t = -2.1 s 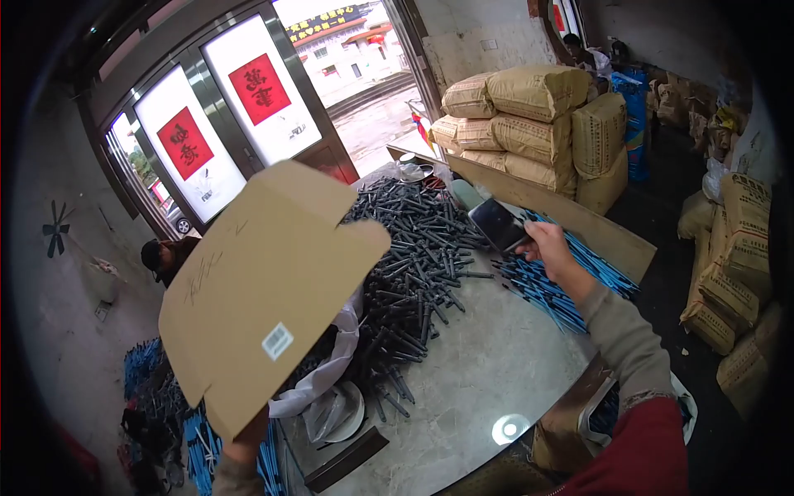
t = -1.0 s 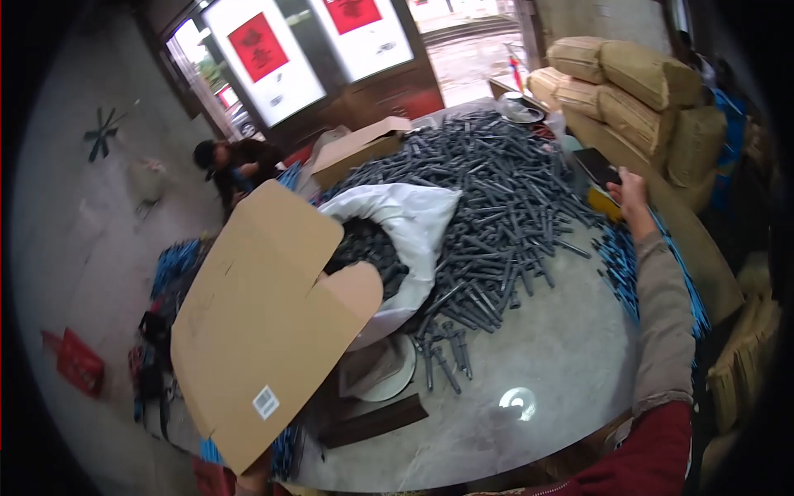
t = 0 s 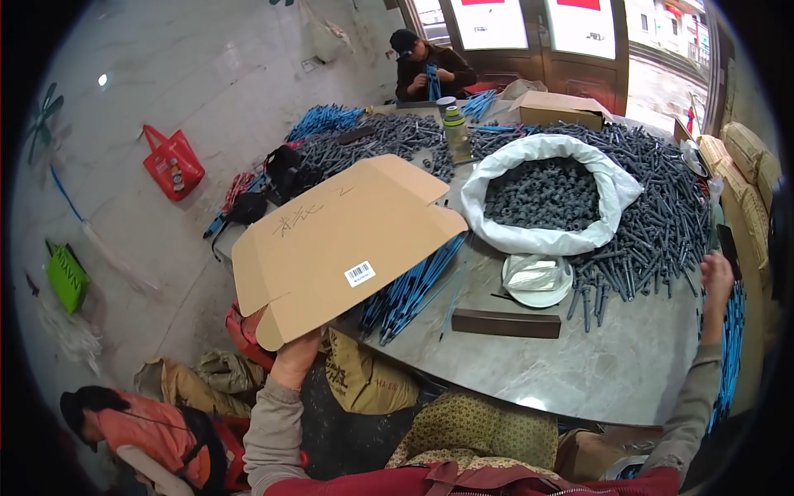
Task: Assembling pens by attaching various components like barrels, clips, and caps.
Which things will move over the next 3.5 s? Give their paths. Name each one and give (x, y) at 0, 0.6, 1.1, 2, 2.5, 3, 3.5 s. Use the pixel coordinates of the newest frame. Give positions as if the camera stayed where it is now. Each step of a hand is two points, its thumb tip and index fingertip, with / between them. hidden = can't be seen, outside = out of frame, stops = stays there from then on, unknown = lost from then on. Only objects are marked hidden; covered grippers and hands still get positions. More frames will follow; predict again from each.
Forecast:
flat brown cardboard sheet: (341, 246) (310, 333) (297, 362) (331, 443) (406, 408) (421, 377) hidden
left hand: (321, 316)/(318, 300) (333, 422)/(321, 406) (336, 465)/(339, 453) (307, 484)/(297, 467) (375, 423)/(385, 414) (412, 377)/(419, 366) (437, 333)/(443, 325)
right hand: (726, 264)/(721, 262) (358, 379)/(365, 353) (346, 388)/(346, 366) (360, 441)/(362, 436) (467, 401)/(462, 396) (472, 392)/(474, 387) (529, 421)/(536, 410)

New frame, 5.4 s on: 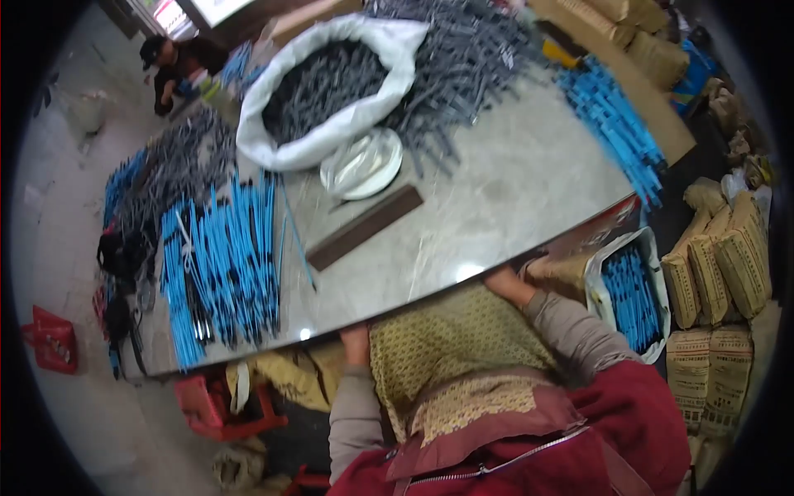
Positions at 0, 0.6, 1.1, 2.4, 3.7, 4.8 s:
pale green glasses case: hidden (559, 10) (559, 10) (531, 18) (489, 93) (527, 140)
left hand: (358, 316)/(354, 303) (392, 319)/(391, 314) (619, 423)/(667, 389) (528, 271)/(533, 244) (477, 173)/(460, 157) (497, 185)/(503, 170)
right hand: (475, 267)/(473, 256) (496, 289)/(497, 280) (563, 127)/(559, 126) (535, 27)/(542, 23) (491, 143)/(477, 105) (511, 155)/(495, 155)

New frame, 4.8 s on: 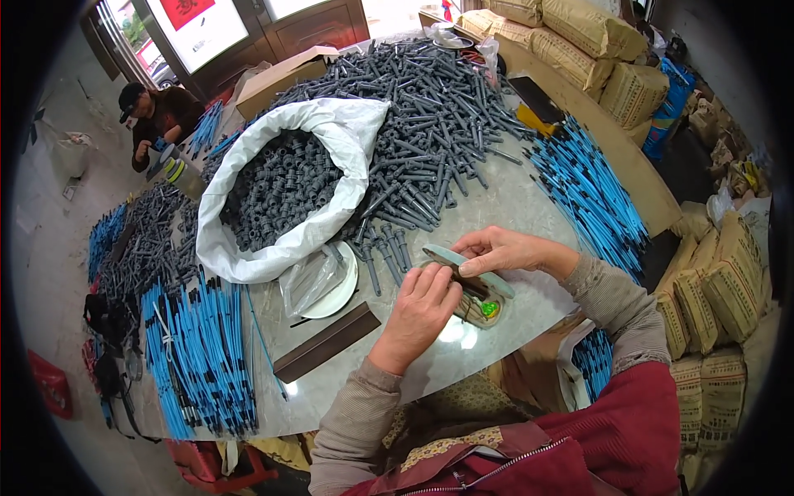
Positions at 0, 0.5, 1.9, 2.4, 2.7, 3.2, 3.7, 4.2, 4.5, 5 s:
black smartphone: (536, 99) (536, 99) hidden hidden hidden (533, 98) (537, 85) (497, 65) (511, 69) (501, 65)
pale green glasses case: (471, 280) (462, 288) (488, 60) (490, 63) (494, 62) (498, 67) (498, 67) (498, 67) hidden hidden
thin-framed eyeglasses: (469, 303) (371, 291) (408, 303) (410, 303) (416, 298) (422, 295) (426, 300) (423, 296) (426, 294) (434, 287)
left hand: (449, 300)/(454, 284) (364, 288)/(364, 282) (396, 297)/(398, 285) (399, 298)/(399, 286) (405, 294)/(404, 281) (409, 291)/(408, 281) (410, 296)/(409, 286) (408, 294)/(408, 284) (412, 293)/(412, 283) (416, 290)/(415, 277)
right hand: (462, 270)/(449, 259) (474, 324)/(459, 272) (499, 72)/(507, 59) (502, 80)/(509, 69) (509, 77)/(520, 70) (533, 115)/(550, 101) (542, 99)/(558, 91) (496, 71)/(513, 69) (507, 75)/(523, 67) (503, 72)/(514, 54)

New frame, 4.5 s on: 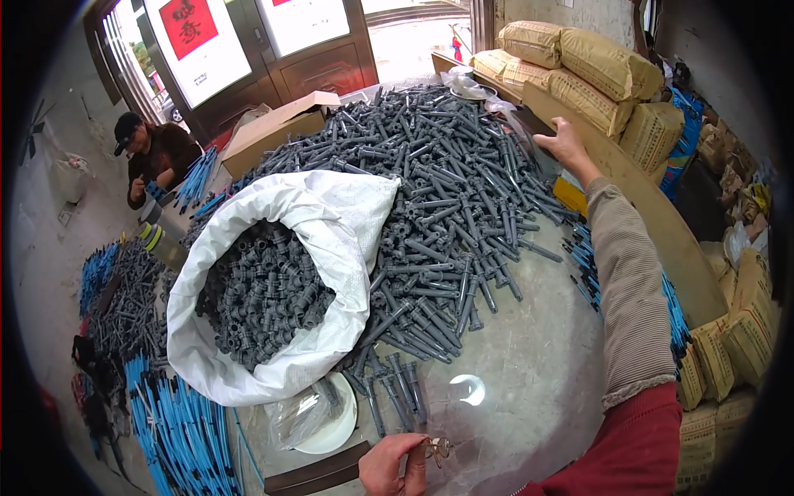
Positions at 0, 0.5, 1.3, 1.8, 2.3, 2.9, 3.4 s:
thin-framed eyeglasses: (437, 449) (448, 441) outside outside outside outside outside
left hand: (420, 444)/(421, 438) (425, 439)/(425, 432) outside outside outside outside outside
right hand: (533, 135)/(550, 123) (530, 131)/(543, 108) outside outside outside outside outside

